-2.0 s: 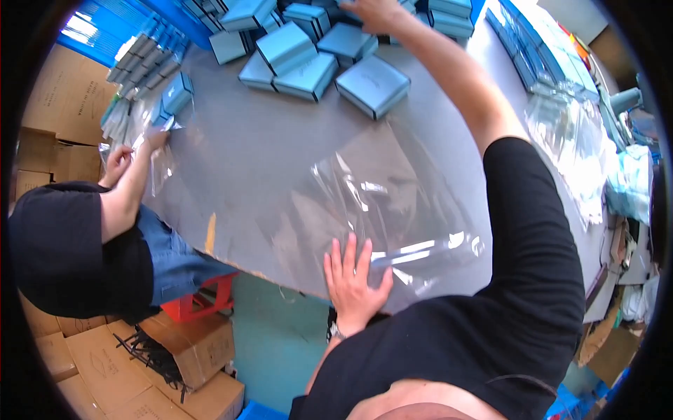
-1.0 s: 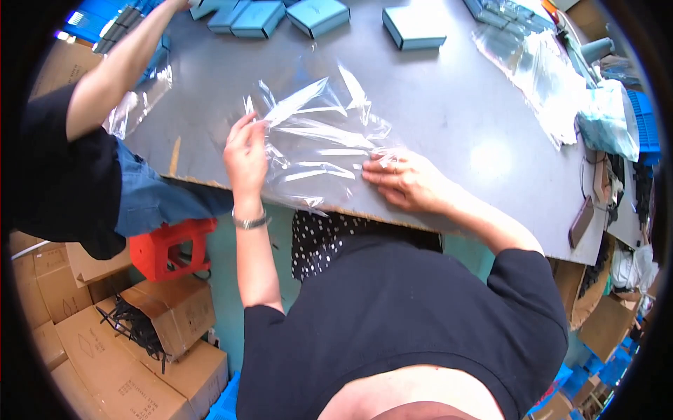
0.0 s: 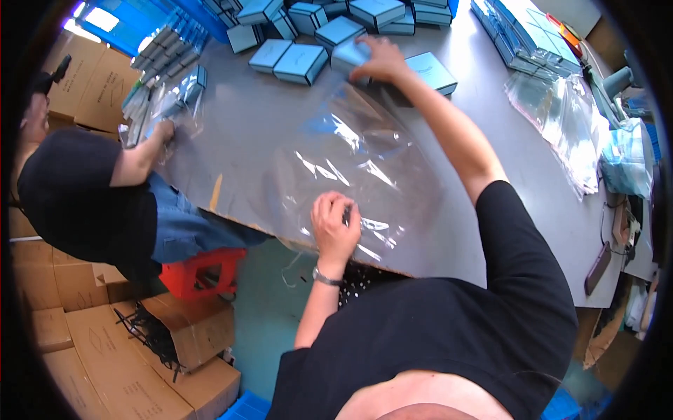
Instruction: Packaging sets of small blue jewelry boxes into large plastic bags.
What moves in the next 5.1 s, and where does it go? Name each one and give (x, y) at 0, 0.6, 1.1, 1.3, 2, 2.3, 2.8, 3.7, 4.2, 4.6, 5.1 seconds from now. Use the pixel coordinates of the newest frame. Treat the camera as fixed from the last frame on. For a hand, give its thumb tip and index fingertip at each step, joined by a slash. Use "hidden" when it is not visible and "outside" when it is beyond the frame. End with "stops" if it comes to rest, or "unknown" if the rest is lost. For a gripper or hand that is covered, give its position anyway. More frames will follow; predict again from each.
large clear plastic bag: (352, 173) (392, 194) (365, 191) (359, 187) (358, 182) (359, 171) (353, 180) (340, 196) (352, 175) (353, 170) (355, 176)
small blue jewelry box: (352, 58) (351, 110) (349, 168) (375, 124) (350, 117) (355, 103) (330, 111) stops
small blue jewelry box: (429, 76) (429, 76) (429, 76) (429, 76) (429, 76) (429, 76) (434, 80) (382, 151) (374, 137) stops
small blue jewelry box: (340, 33) (340, 33) (340, 33) (340, 33) (340, 33) (340, 33) (340, 33) (340, 33) (340, 33) (341, 40) (411, 88)
left hand: (353, 209)/(349, 206) (390, 205)/(385, 197) (324, 254)/(317, 234) (339, 270)/(348, 254) (385, 266)/(395, 254) (373, 258)/(383, 247) (337, 255)/(341, 256) (343, 252)/(327, 212) (359, 252)/(348, 215) (361, 252)/(354, 219) (356, 250)/(340, 213)
right hand: (353, 75)/(357, 41) (384, 242)/(374, 191) (359, 197)/(348, 149) (369, 145)/(371, 112) (339, 141)/(346, 124) (359, 130)/(349, 106) (429, 86)/(447, 58) (391, 174)/(398, 137) (345, 143)/(343, 146) (341, 57)/(343, 29) (405, 105)/(416, 69)

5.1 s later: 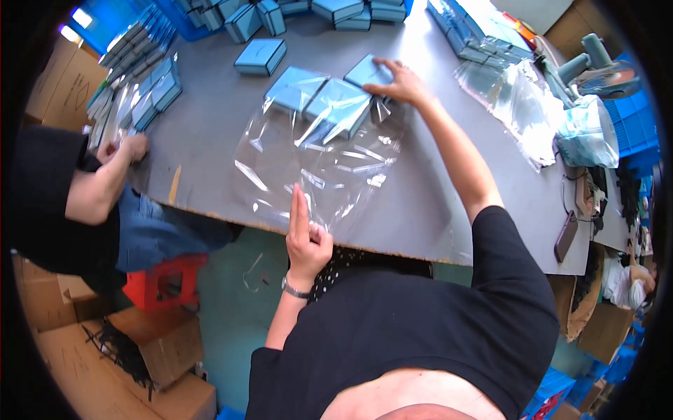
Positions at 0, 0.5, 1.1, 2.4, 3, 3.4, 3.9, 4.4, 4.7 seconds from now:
large clear plastic bag: (316, 152) (306, 167) (293, 148) (284, 162) (276, 159) (270, 155) (271, 148) (287, 147) (285, 146)
small blue jewelry box: (370, 76) (386, 168) (258, 134) (238, 137) stops
small blue jewelry box: (261, 56) (261, 56) (261, 56) (380, 178) (290, 163) (260, 189) (229, 181) (223, 188) (223, 188)
small blue jewelry box: (339, 8) (339, 8) (339, 8) (339, 8) (339, 8) (339, 8) (339, 8) (339, 8) (337, 39)
left hand: (318, 229)/(301, 188) (321, 234)/(305, 192) (325, 229)/(317, 192) (313, 228)/(313, 205) (303, 227)/(275, 195) (311, 233)/(290, 198) (319, 233)/(307, 194) (304, 228)/(291, 200) (301, 227)/(287, 199)
right hand: (364, 90)/(376, 59) (407, 197)/(389, 140) (280, 165)/(278, 127) (412, 200)/(385, 153) (313, 182)/(292, 140) (292, 204)/(260, 170) (276, 201)/(260, 191) (324, 29)/outside (344, 61)/(341, 30)

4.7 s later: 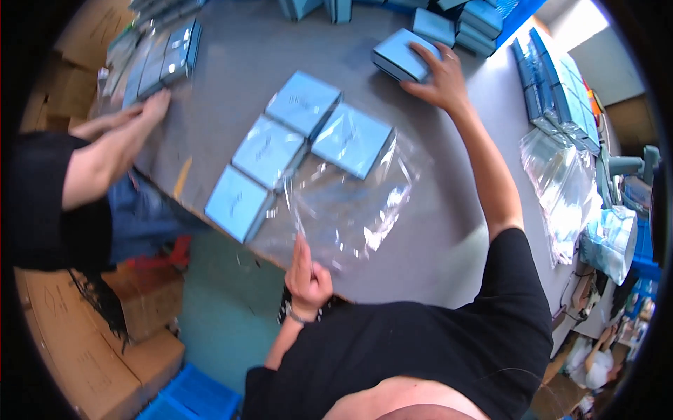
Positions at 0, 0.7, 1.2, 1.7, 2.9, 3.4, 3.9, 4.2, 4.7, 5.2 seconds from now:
large clear plastic bag: (313, 173) (309, 196) (304, 175) (294, 171) (297, 186) (295, 190) (292, 179) (300, 176) (296, 174) (312, 194)
small blue jewelry box: (352, 140) (352, 140) (352, 140) (352, 140) (352, 140) (352, 140) (352, 140) (352, 140) (352, 140) (404, 173)
small blue jewelry box: (405, 56) (318, 187) (305, 180) (305, 180) (305, 180) (305, 180) (305, 180) (305, 180) (305, 180) (310, 201)
small blue jewelry box: (433, 26) (433, 26) (433, 26) (418, 109) (315, 288) (274, 290) (274, 290) (274, 290) (274, 290) (233, 275)
left hand: (311, 266)/(304, 239) (330, 287)/(325, 260) (324, 271)/(323, 247) (323, 263)/(318, 232) (317, 279)/(320, 253) (303, 284)/(295, 259) (320, 204)/(307, 166) (295, 217)/(308, 192) (286, 281)/(285, 259) (195, 270)/(193, 267)
right hand: (405, 84)/(412, 45) (326, 215)/(333, 175) (401, 75)/(416, 61) (419, 138)/(416, 100) (341, 272)/(319, 254) (349, 256)/(341, 250) (347, 249)/(348, 240) (420, 314)/(419, 307) (414, 199)/(396, 198) (464, 178)/(455, 166)

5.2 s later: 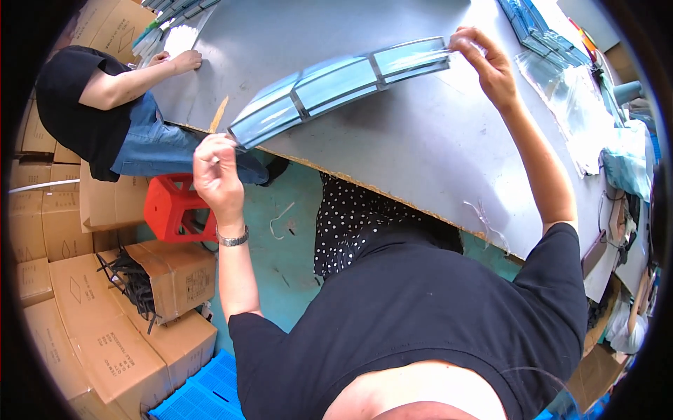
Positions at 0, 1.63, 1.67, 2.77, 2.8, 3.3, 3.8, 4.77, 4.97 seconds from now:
large clear plastic bag: (339, 87) (569, 11) (567, 13) (550, 3) (550, 3) (550, 3) (550, 3) hidden hidden
large clear plastic bag: hidden hidden hidden (498, 94) (483, 104) (428, 127) (417, 126) (423, 150) (422, 149)
left hand: (229, 146)/(227, 146) (409, 137)/(404, 114) (411, 140)/(408, 117) (412, 118)/(413, 108) (411, 114)/(414, 106) (372, 137)/(364, 129) (370, 142)/(362, 136) (367, 140)/(363, 138) (367, 136)/(362, 135)
right hand: (457, 46)/(449, 45) (592, 58)/(592, 61) (585, 49)/(588, 59) (462, 118)/(458, 118) (436, 133)/(435, 132) unknown

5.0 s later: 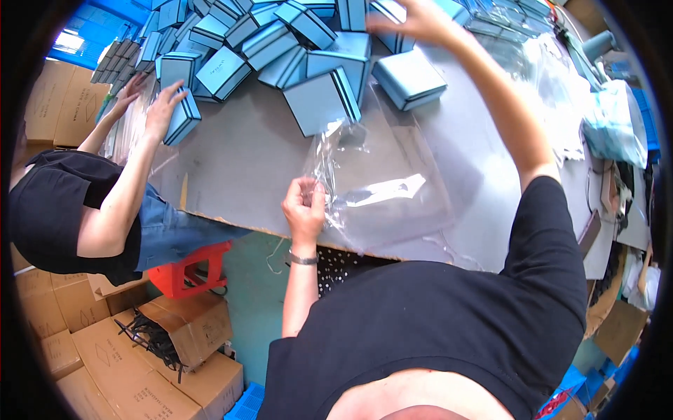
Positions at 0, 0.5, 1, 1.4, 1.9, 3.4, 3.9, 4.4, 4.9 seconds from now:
large clear plastic bag: (379, 184) (369, 228) (326, 189) (294, 192) (305, 162) (304, 186) (323, 173) (314, 185) (304, 200)
small blue jewelry box: (409, 79) (409, 79) (409, 79) (409, 79) (409, 79) (391, 214) (352, 179) (312, 159) (287, 121)
small blue jewelry box: (321, 102) (317, 141) (372, 79) (386, 111) stops
left hand: (320, 185)/(316, 184) (306, 247)/(301, 245) (248, 217)/(250, 218) (239, 249)/(232, 239) (313, 204)/(302, 191) (330, 219)/(347, 182) (330, 245)/(343, 231) (325, 262)/(317, 238) (342, 270)/(339, 245)
right hand: (379, 29)/outside (342, 143)/(325, 116) (373, 76)/(353, 43) (335, 198)/(319, 168) (352, 192)/(336, 187) (410, 246)/(395, 196) (369, 211)/(375, 164) (326, 189)/(327, 141) (315, 151)/(303, 124)

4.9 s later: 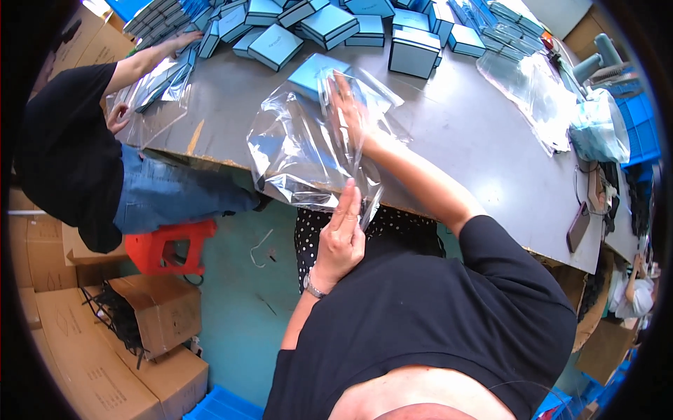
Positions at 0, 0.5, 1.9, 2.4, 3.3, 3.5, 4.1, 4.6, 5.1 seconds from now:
large clear plastic bag: (326, 142) (311, 142) (320, 127) (312, 137) (316, 122) (314, 115) (314, 124) (317, 130) (305, 126)
small blue jewelry box: (319, 79) (305, 72) stops
small blue jewelry box: (414, 52) (406, 71) (278, 104) stops
small blue jewelry box: hidden (414, 44) (414, 44) (429, 94) (278, 155) (248, 141) stops
small blue jewelry box: (330, 25) (330, 25) (330, 25) (330, 25) (330, 25) (330, 25) (324, 36) (430, 95) (343, 145)
left hand: (350, 224)/(355, 186) (332, 224)/(324, 181) (335, 212)/(323, 171) (337, 214)/(321, 169) (334, 210)/(315, 168) (330, 210)/(316, 171) (328, 221)/(310, 181) (324, 218)/(305, 174) (326, 215)/(302, 167)
right hand: (335, 113)/(330, 86) (413, 91)/(409, 63) (377, 126)/(363, 114) (440, 117)/(437, 81) (316, 179)/(305, 162) (303, 184)/(283, 166) (341, 48)/(320, 26) (433, 111)/(447, 79) (364, 168)/(350, 129)

